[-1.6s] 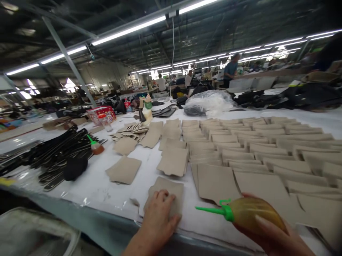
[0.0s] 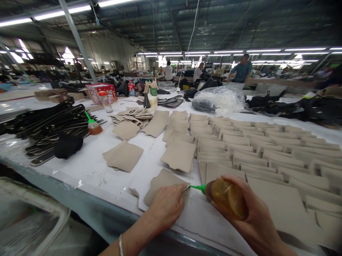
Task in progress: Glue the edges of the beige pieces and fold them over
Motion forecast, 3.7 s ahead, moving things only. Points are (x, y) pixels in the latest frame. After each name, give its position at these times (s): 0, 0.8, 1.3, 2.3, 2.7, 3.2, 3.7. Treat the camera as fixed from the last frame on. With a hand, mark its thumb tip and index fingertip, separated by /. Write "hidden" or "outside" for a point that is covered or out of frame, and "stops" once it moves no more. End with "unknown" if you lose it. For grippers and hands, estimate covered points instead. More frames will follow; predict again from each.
amber glue bottle with green nozzle: (224, 196) (228, 198) (228, 201) (226, 220) (222, 226) (229, 202) (229, 215)
right hand: (217, 200)/(223, 181) (221, 202)/(228, 183) (222, 203)/(228, 185) (220, 222)/(226, 200) (220, 225)/(225, 201) (223, 207)/(232, 189) (226, 213)/(232, 193)

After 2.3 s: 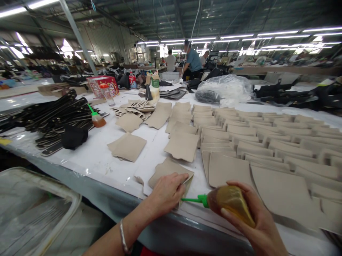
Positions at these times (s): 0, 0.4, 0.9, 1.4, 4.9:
amber glue bottle with green nozzle: (228, 204) (224, 209) (232, 188) (232, 200) hidden
beige layered piece: (129, 122) (129, 122) (129, 122) (129, 122) (113, 112)
left hand: (182, 184)/(190, 176) (182, 184)/(190, 177) (183, 184)/(190, 179) (182, 184)/(190, 178) (114, 113)/(112, 114)
right hand: (223, 205)/(229, 187) (223, 208)/(228, 187) (226, 193)/(235, 176) (228, 198)/(236, 181) unknown

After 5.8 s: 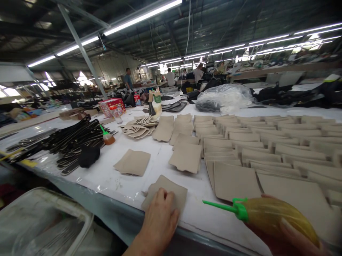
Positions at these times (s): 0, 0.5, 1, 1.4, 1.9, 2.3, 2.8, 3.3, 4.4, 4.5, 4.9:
amber glue bottle with green nozzle: hidden (272, 199) (247, 190) (223, 189) (220, 195) (221, 202) (216, 201) (220, 203) (223, 206) (222, 212) (220, 218)
left hand: (175, 210)/(175, 200) (178, 215)/(180, 205) (170, 198)/(181, 195) (169, 201)/(180, 196) (167, 204)/(180, 190) (169, 204)/(180, 194) (171, 206)/(184, 194) (173, 205)/(184, 193) (175, 207)/(183, 192) stops

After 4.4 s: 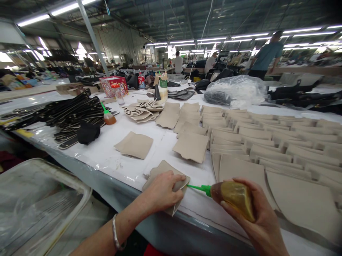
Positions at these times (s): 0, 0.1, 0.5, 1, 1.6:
amber glue bottle with green nozzle: (231, 198) (229, 203) (227, 209) (230, 206) (230, 214)
right hand: (224, 200)/(233, 183) (224, 202)/(231, 185) (223, 204)/(229, 187) (226, 210)/(231, 192) (225, 215)/(231, 198)

